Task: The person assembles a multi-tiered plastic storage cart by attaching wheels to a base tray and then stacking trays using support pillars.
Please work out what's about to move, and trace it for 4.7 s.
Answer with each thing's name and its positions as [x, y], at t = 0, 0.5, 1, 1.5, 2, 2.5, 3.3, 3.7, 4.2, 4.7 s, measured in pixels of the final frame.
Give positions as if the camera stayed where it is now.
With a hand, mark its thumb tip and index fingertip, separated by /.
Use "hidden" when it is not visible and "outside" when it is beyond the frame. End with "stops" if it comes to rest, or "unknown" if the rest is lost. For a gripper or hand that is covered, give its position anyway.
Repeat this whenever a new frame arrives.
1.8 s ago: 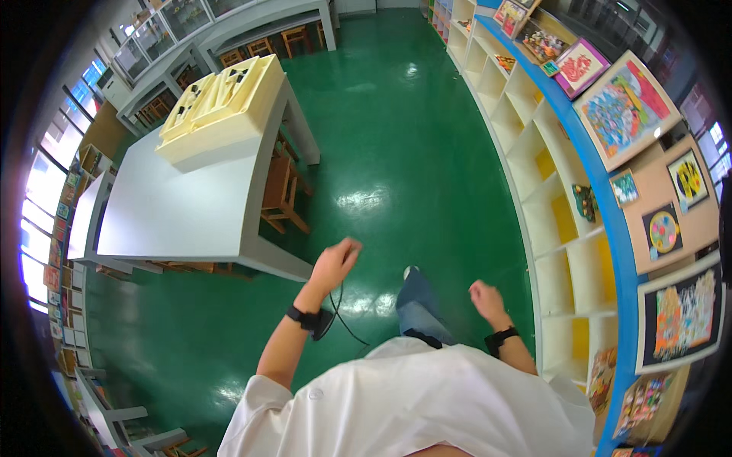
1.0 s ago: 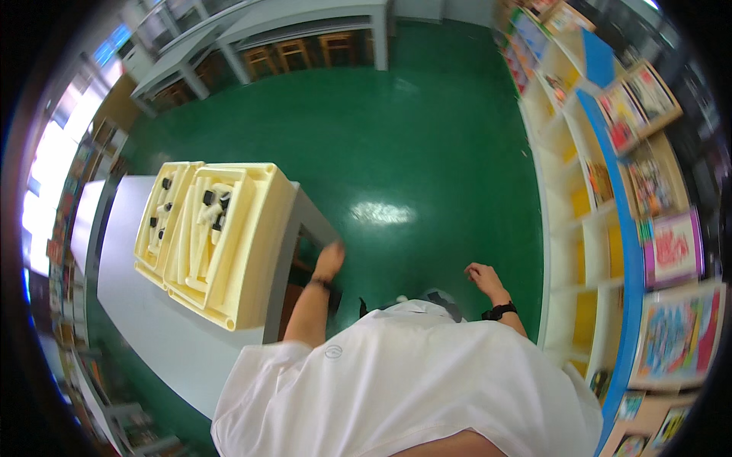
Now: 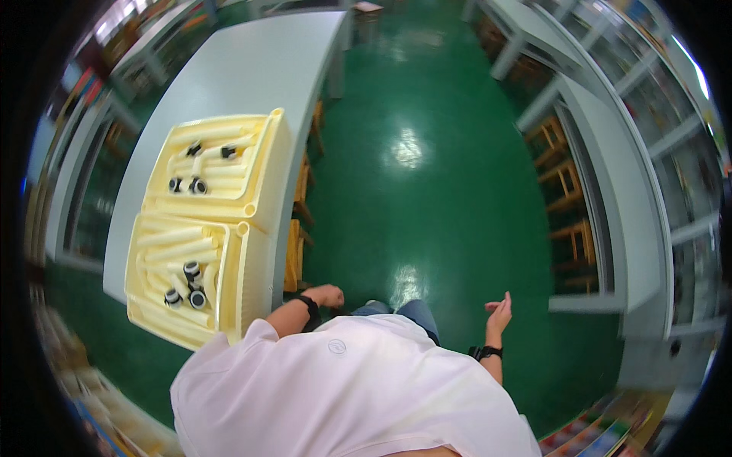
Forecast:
small cream parts bin: [181, 278] [181, 278] [181, 278] [209, 144] [211, 134] [251, 68] [245, 63] [248, 53] [246, 47] [272, 24]
cream cart tray: [217, 174] [217, 174] [223, 180] [219, 152] [220, 134] [255, 81] [254, 63] [257, 83] [254, 66] [276, 33]
left hand: [340, 303]/[338, 304] [294, 265]/[288, 265] [290, 248]/[278, 256] [290, 182]/[285, 190] [272, 168]/[284, 175] [275, 124]/[281, 132] [268, 106]/[262, 116] [271, 86]/[255, 96] [276, 78]/[250, 94] [246, 69]/[231, 69]
right hand: [504, 300]/[507, 291] [456, 175]/[455, 182] [286, 109]/[284, 118] [258, 97]/[255, 108] [252, 85]/[254, 92] [309, 55]/[308, 62] [275, 72]/[270, 83] [295, 26]/[293, 19] [296, 34]/[296, 32] [328, 27]/[332, 24]

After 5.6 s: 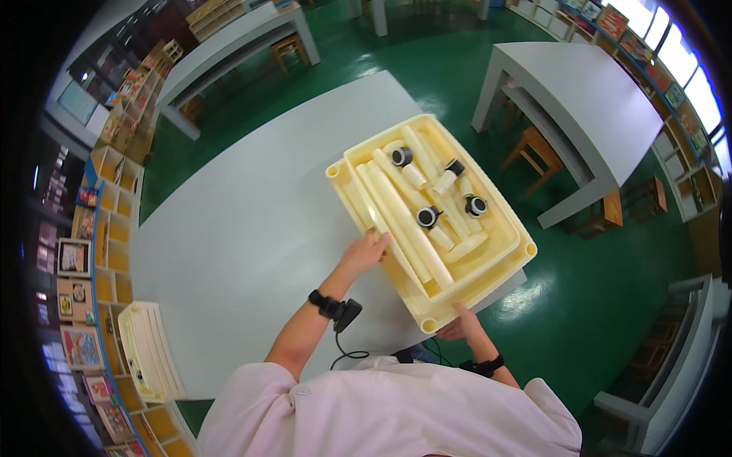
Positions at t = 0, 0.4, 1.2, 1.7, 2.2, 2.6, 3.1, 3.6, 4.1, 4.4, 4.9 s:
small cream parts bin: [426, 206] [435, 196] [304, 261] [222, 334] [205, 339] [195, 347] stops
cream cart tray: [430, 224] [438, 222] [443, 207] [462, 188] [460, 189] [457, 191] [345, 213] [302, 291] stops
cream cart tray: hidden hidden hidden [387, 255] [387, 255] [387, 255] [387, 255] [387, 255] [387, 255] [417, 226] [429, 215]
cream cart tray: hidden hidden hidden hidden hidden hidden hidden [413, 248] [413, 248] [417, 240] [424, 234]
left hand: [385, 231]/[382, 235] [401, 225]/[405, 222] [270, 309]/[281, 295] [217, 369]/[218, 364] [201, 369]/[190, 366] [202, 348]/[188, 341] [225, 329]/[220, 316] [259, 348]/[264, 350] [263, 358]/[263, 365] [260, 358]/[260, 367] [260, 354]/[264, 361]
right hand: [454, 301]/[440, 321] [465, 290]/[454, 301] [480, 285]/[466, 287] [507, 262]/[501, 263] [508, 253]/[506, 255] [509, 244]/[507, 244] [448, 279]/[454, 273] [391, 295]/[386, 281] [386, 286]/[392, 279] [472, 262]/[504, 261] [482, 273]/[486, 269]

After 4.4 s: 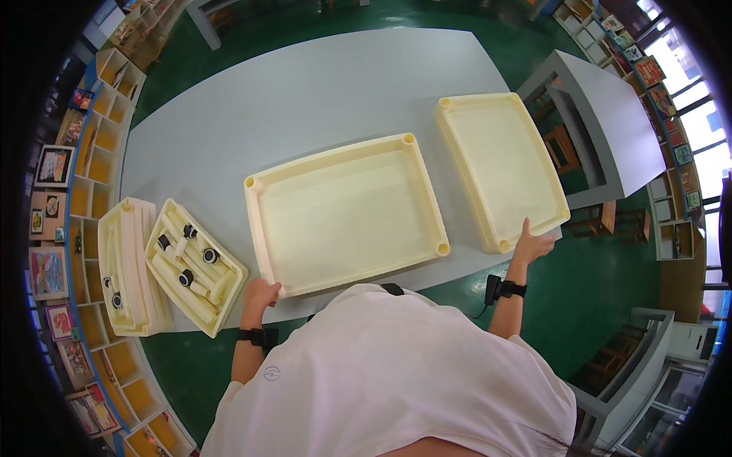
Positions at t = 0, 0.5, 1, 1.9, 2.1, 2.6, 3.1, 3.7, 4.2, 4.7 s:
small cream parts bin: [194, 266] [194, 266] [194, 266] [194, 266] [194, 266] [194, 266] [191, 267] [179, 271] stops
cream cart tray: [503, 169] [510, 164] [505, 162] [412, 71] [367, 69] [339, 75] stops
cream cart tray: [474, 186] [479, 183] [480, 180] [406, 101] [368, 99] [346, 106] stops
left hand: [277, 284]/[273, 295] [277, 278]/[276, 289] [277, 279]/[276, 287] [279, 288]/[273, 296] [279, 293]/[274, 304] [280, 286]/[277, 300] [209, 292]/[212, 297] [206, 276]/[209, 285] [203, 273]/[210, 280] [202, 275]/[209, 279]
right hand: [524, 218]/[550, 224] [525, 231]/[526, 229] [525, 235]/[526, 236] [469, 114]/[471, 110] [439, 89]/[435, 83] [433, 106]/[426, 113] [439, 203]/[433, 202] [444, 227]/[458, 219] [441, 228]/[452, 222] [438, 229]/[454, 219]

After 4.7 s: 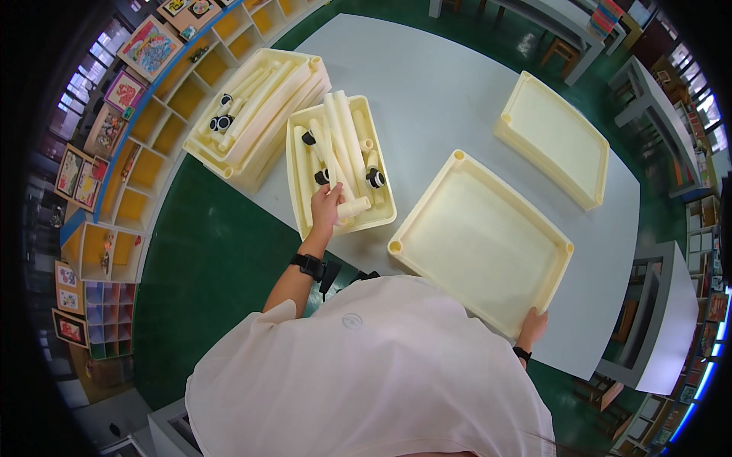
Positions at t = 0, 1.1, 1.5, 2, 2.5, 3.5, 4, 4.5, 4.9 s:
cream U-shaped cart handle: [343, 158] [330, 152] [340, 156] [359, 152] [355, 127] [397, 112] [390, 161] [368, 155] [324, 134]
left hand: [340, 184]/[342, 192] [335, 178]/[336, 183] [337, 188]/[334, 186] [345, 191]/[346, 188] [328, 161]/[345, 160] [376, 151]/[390, 145] [368, 210]/[364, 192] [351, 205]/[340, 192] [315, 189]/[305, 182]

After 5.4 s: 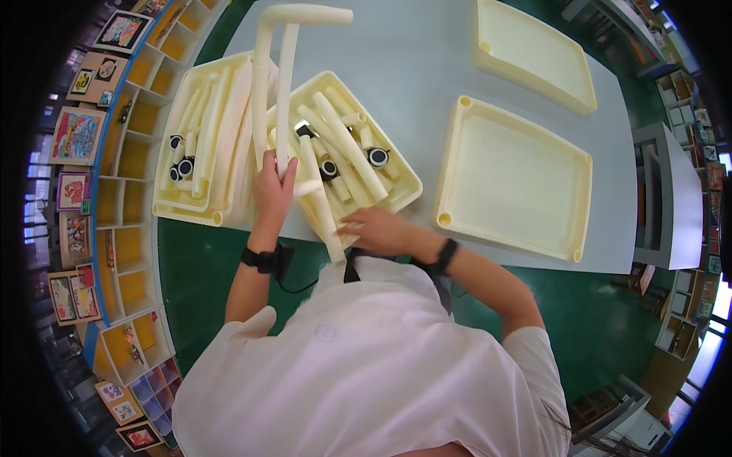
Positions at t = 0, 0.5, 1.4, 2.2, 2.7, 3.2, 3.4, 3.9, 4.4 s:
cream U-shaped cart handle: [278, 94] [258, 161] [432, 152] [410, 146] [412, 138] [401, 141] [405, 145] [416, 145] [414, 141]
cream support pillar tube: [321, 206] [305, 167] hidden hidden hidden hidden hidden hidden hidden
left hand: [295, 160]/[283, 158] [277, 217]/[269, 213] [448, 175]/[438, 168] [423, 151]/[408, 155] [426, 143]/[414, 144] [416, 151]/[399, 152] [417, 154]/[398, 154] [434, 160]/[420, 138] [440, 187]/[447, 165]
right hand: [364, 247]/[349, 233] [336, 229]/[315, 218] [485, 145]/[472, 160] [540, 239]/[539, 221] [541, 239]/[538, 220] [543, 236]/[540, 218] stops

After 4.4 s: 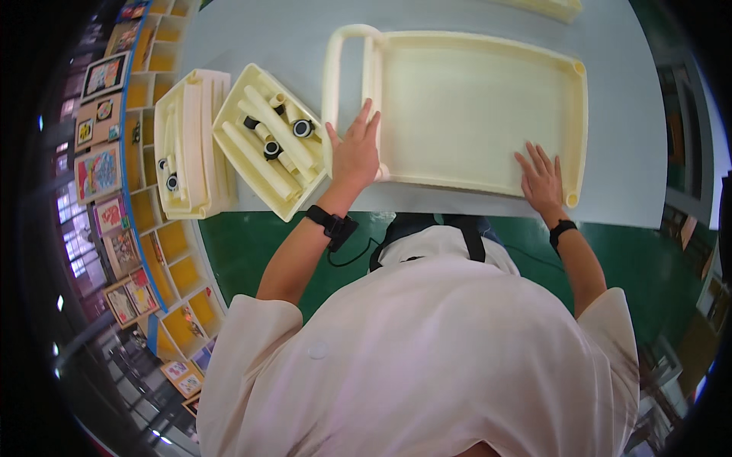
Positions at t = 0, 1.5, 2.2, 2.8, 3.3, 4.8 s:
cream cart tray: [478, 112] [478, 112] [494, 112] outside [318, 18] outside
cream cart tray: [547, 6] [547, 6] [547, 6] [547, 6] [547, 6] outside
cream U-shaped cart handle: [351, 97] [386, 100] [374, 99] [251, 117] [256, 137] [304, 47]
left hand: [372, 141]/[375, 116] [300, 134]/[293, 129] [360, 121]/[355, 105] [264, 170]/[255, 114] [260, 156]/[257, 119] [346, 64]/[378, 62]
right hand: [529, 175]/[518, 153] [515, 172]/[533, 155] [569, 174]/[572, 177] outside outside [615, 6]/outside

